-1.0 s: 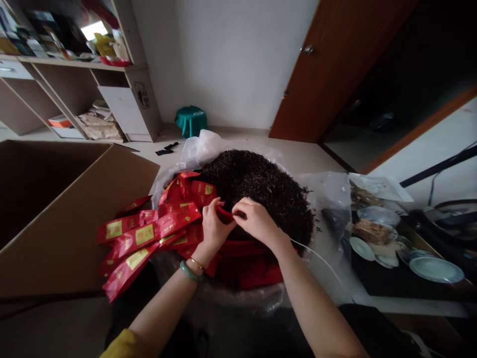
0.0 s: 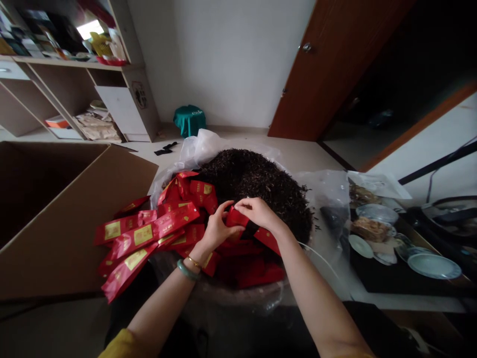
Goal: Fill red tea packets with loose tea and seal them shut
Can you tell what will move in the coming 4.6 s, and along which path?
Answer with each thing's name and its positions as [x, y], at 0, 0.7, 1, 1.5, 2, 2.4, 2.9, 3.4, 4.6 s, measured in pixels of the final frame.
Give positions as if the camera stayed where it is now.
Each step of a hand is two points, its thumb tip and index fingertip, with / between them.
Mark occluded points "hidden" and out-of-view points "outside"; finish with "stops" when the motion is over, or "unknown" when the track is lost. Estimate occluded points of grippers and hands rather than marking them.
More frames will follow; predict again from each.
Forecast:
black handheld heat sealer: hidden [256, 207] [256, 207] [256, 207] [256, 207] [256, 207] [261, 199] [243, 211] [242, 209]
left hand: [244, 229]/[232, 202] [233, 212]/[225, 202] [223, 205]/[222, 208] [228, 208]/[226, 209] [234, 211]/[231, 211] [240, 219]/[237, 215] [240, 219]/[237, 215] [244, 226]/[240, 222] [243, 225]/[239, 222]
right hand: [236, 207]/[232, 209] [249, 203]/[253, 205] [257, 200]/[259, 205] [232, 218]/[231, 213] [236, 211]/[237, 212] [247, 202]/[247, 199] [258, 204]/[260, 195] [243, 216]/[238, 209] [243, 217]/[239, 208]

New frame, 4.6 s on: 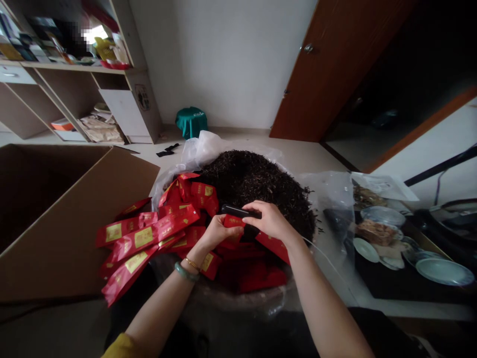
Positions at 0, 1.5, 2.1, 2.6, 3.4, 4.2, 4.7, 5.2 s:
red tea packet: [233, 227] [231, 232] [229, 231] [212, 215] [188, 193] stops
red tea packet: [273, 247] hidden hidden [272, 244] [245, 221] [238, 227] [241, 224] [245, 221]
black handheld heat sealer: [243, 213] [269, 214] stops
left hand: [244, 228]/[241, 225] [227, 209]/[229, 217] [228, 209]/[232, 213] unknown
right hand: [244, 219]/[240, 211] [236, 209]/[235, 213] [236, 215]/[236, 207] [261, 239]/[261, 229] [256, 229]/[241, 233] [247, 218]/[243, 203] [246, 220]/[248, 231] [247, 222]/[246, 228]

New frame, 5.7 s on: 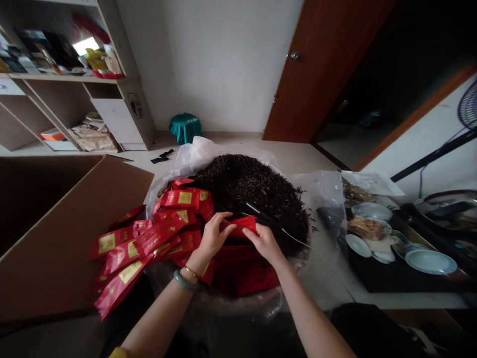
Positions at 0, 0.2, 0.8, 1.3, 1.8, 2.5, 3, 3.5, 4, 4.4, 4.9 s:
red tea packet: [241, 226] [239, 238] [243, 228] [237, 226] [237, 227] [232, 227] [223, 215] [222, 215] [222, 215] [220, 218] [221, 219]
pinch of dark tea leaves: hidden hidden hidden hidden hidden hidden hidden hidden [252, 209] [232, 206] [221, 208]
left hand: [236, 225]/[234, 216] [236, 227]/[237, 225] [233, 233]/[241, 219] [228, 230]/[235, 213] [231, 234]/[237, 217] [232, 231]/[234, 217] [226, 219]/[219, 206] stops
right hand: [243, 229]/[238, 226] [235, 237]/[229, 238] [243, 223]/[234, 224] [237, 216]/[227, 217] [232, 221]/[222, 223] [244, 214]/[232, 229] [229, 245]/[225, 220] [226, 245]/[223, 224] [244, 213]/[242, 209] [226, 209]/[222, 203] [226, 208]/[215, 197]

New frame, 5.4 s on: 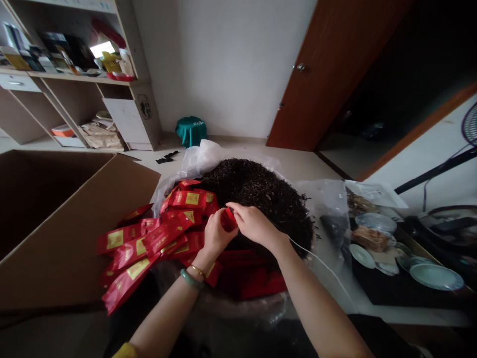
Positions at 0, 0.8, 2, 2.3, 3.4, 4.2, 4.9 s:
right hand: [238, 213]/[225, 205] [238, 251]/[235, 232] [239, 216]/[229, 208] [236, 216]/[229, 210] [234, 226]/[233, 228] [234, 246]/[233, 226] [247, 227]/[243, 220]

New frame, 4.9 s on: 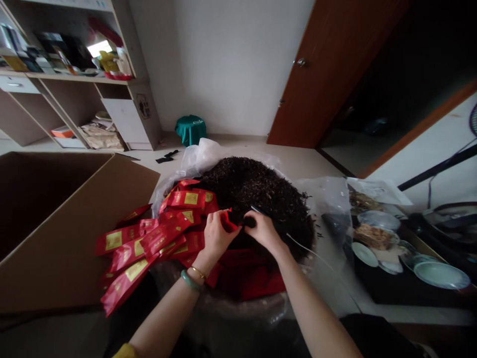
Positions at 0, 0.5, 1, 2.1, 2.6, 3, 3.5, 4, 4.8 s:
red tea packet: [230, 222] [228, 224] [231, 223] [227, 222] [232, 218] [236, 219] [241, 229] [235, 227] [234, 230]
pinch of dark tea leaves: [249, 222] [238, 217] [241, 215] hidden hidden hidden hidden hidden hidden
left hand: [236, 225]/[226, 211] [234, 228]/[227, 213] [238, 228]/[229, 214] [234, 225]/[226, 211] [235, 227]/[227, 207] [234, 229]/[235, 211] [237, 221]/[235, 234] [231, 215]/[234, 219] [235, 219]/[236, 221]
right hand: [247, 227]/[242, 220] [236, 221]/[228, 213] [243, 218]/[234, 215] [240, 221]/[235, 214] [237, 217]/[240, 227] [233, 217]/[241, 223] [242, 208]/[247, 219] [242, 213]/[243, 216] [240, 227]/[245, 232]

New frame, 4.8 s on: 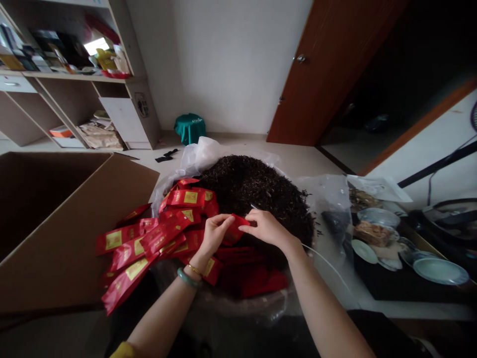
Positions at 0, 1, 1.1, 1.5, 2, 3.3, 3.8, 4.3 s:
red tea packet: [234, 229] [231, 231] [231, 230] [230, 230] [232, 233] hidden [241, 245] [247, 246]
black handheld heat sealer: hidden hidden [262, 212] [263, 208] [244, 216] [253, 224] [251, 226] [259, 228]
left hand: [234, 217]/[236, 219] [243, 227]/[240, 223] [242, 225]/[239, 222] [242, 225]/[240, 223] [244, 228]/[242, 227] unknown
right hand: [240, 225]/[245, 231] [247, 210]/[244, 207] [254, 215]/[254, 204] [262, 215]/[262, 203] [246, 223]/[241, 214] [256, 229]/[249, 222] [255, 228]/[248, 222] [263, 234]/[255, 226]

